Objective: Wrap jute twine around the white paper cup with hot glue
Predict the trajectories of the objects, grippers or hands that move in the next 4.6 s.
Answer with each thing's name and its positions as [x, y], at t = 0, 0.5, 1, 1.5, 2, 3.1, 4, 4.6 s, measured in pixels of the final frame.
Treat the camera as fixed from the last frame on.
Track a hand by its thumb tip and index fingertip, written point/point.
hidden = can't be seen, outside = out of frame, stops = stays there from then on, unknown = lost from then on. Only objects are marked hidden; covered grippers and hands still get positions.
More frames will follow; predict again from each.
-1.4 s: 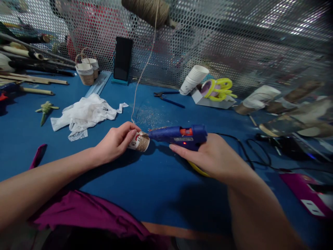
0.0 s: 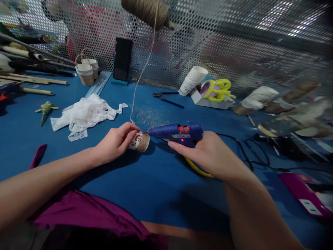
right hand: [169, 141]/[174, 147] [169, 141]/[176, 148] [170, 143]/[178, 150] [170, 145]/[175, 151] [171, 146]/[179, 153] [172, 144]/[176, 149] [167, 142]/[172, 145] [169, 142]/[176, 149]

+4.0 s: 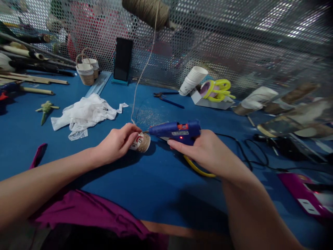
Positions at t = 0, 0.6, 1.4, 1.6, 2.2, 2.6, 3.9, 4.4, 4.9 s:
twine-wrapped white paper cup: [140, 142] [141, 142] [140, 142] [142, 143] [147, 152] [146, 151] [151, 153] [144, 142] [142, 142]
blue hot glue gun: [179, 132] [180, 132] [182, 114] [176, 118] [179, 123] stops
jute twine strand: [139, 80] [139, 80] [139, 80] [139, 80] [145, 82] [149, 84] [149, 81] [145, 81] [141, 82]
left hand: [136, 134]/[140, 133] [137, 134]/[140, 133] [137, 135]/[141, 133] [137, 136]/[142, 134] [144, 151]/[148, 148] [144, 146]/[145, 141] [143, 153]/[149, 147] [142, 143]/[146, 127] [143, 140]/[146, 130]
right hand: [167, 142]/[172, 145] [169, 142]/[176, 148] [178, 117]/[183, 127] [172, 118]/[178, 128] [146, 132]/[145, 134] [151, 131]/[155, 133] [148, 131]/[151, 137] [153, 133]/[150, 135] [148, 141]/[148, 132]

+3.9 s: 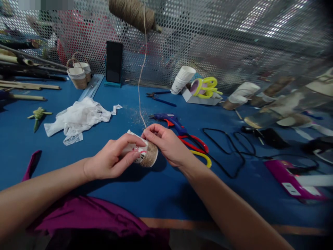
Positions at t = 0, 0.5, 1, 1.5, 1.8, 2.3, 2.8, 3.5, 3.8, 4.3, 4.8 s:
twine-wrapped white paper cup: [145, 151] [138, 141] [136, 141] [141, 147] [141, 149] [141, 148] [143, 152] [139, 145] [138, 143] [138, 141] [138, 145]
blue hot glue gun: [172, 122] [172, 122] [172, 122] [172, 122] [172, 122] [172, 122] [172, 122] [171, 120] [179, 109] [163, 120] [160, 122]
jute twine strand: [139, 83] [135, 83] [132, 84] [136, 85] [137, 86] [138, 86] [139, 86] [131, 84] stops
left hand: [137, 152]/[143, 146] [136, 142]/[140, 127] [137, 139]/[140, 130] [138, 150]/[145, 139] [138, 151]/[143, 143] [139, 149]/[141, 142] [140, 154]/[147, 155] [136, 149]/[147, 144] [136, 145]/[144, 142] [137, 148]/[145, 142] [139, 147]/[145, 136]
right hand: [142, 130]/[145, 136] [146, 133]/[145, 135] [142, 140]/[142, 132] [146, 129]/[141, 132] [141, 134]/[142, 135] [144, 134]/[147, 137] [139, 136]/[142, 138] [173, 127]/[174, 124] [172, 121]/[175, 118] [148, 132]/[147, 130] [148, 135]/[148, 137]

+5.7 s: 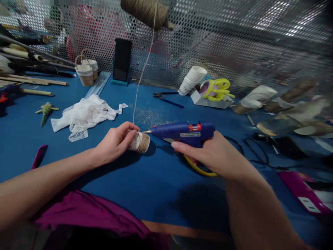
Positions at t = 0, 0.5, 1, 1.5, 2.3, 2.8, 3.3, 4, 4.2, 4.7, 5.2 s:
blue hot glue gun: [187, 133] [182, 137] [181, 141] [183, 139] [183, 141] [181, 143] [182, 136] [183, 138] [182, 138] [184, 141] [184, 141]
right hand: [171, 143]/[179, 149] [167, 146]/[176, 151] [168, 152]/[179, 157] [169, 149]/[174, 154] [169, 151]/[176, 156] [168, 153]/[180, 159] [170, 144]/[173, 149] [170, 144]/[171, 148] [169, 146]/[172, 149] [169, 150]/[176, 154] [170, 150]/[177, 156]

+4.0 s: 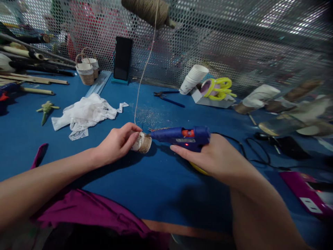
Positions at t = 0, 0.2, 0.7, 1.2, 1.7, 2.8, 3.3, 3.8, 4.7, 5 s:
twine-wrapped white paper cup: [142, 142] [141, 143] [141, 143] [141, 143] [140, 142] [142, 143] [143, 144] [142, 143] [146, 152] [147, 152]
blue hot glue gun: [184, 137] [184, 137] [185, 140] [185, 141] [184, 142] [184, 135] [185, 136] [189, 131] [179, 122] [179, 122]
jute twine strand: [140, 82] [140, 82] [140, 82] [140, 82] [140, 82] [140, 82] [140, 82] [140, 82] [140, 82] [155, 80]
left hand: [137, 134]/[140, 132] [138, 134]/[140, 132] [138, 134]/[140, 133] [137, 134]/[140, 132] [138, 134]/[140, 133] [138, 137]/[140, 133] [138, 136]/[141, 134] [137, 136]/[140, 133] [142, 147]/[147, 144] [143, 144]/[147, 142]
right hand: [171, 143]/[172, 147] [170, 145]/[173, 149] [170, 149]/[176, 154] [171, 150]/[178, 155] [171, 152]/[183, 160] [171, 142]/[176, 148] [172, 145]/[181, 151] [176, 140]/[194, 151] [151, 124]/[145, 129] [148, 130]/[149, 133]

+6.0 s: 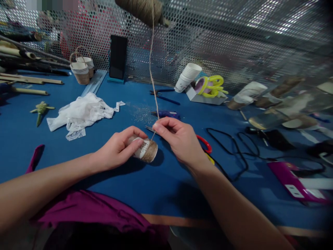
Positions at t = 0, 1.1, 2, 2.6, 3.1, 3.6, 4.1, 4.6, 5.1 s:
twine-wrapped white paper cup: [145, 149] [148, 151] [148, 150] [141, 136] [138, 137] [137, 136] [146, 158] [138, 144] [139, 139]
jute twine strand: [152, 81] [152, 81] [151, 79] [144, 75] [146, 74] [151, 73] [157, 73] [151, 77] [151, 77]
left hand: [143, 141]/[144, 139] [142, 145]/[145, 142] [140, 147]/[146, 141] [142, 138]/[142, 122] [142, 138]/[139, 124] [142, 139]/[139, 123] [146, 162]/[152, 145] [142, 143]/[142, 133] [139, 130]/[138, 121]
right hand: [153, 125]/[154, 128] [147, 131]/[150, 136] [146, 130]/[147, 136] [147, 134]/[146, 127] [146, 116]/[144, 118] [150, 71]/[145, 71] [155, 148]/[152, 155] [161, 121]/[160, 120] [175, 120]/[178, 119]

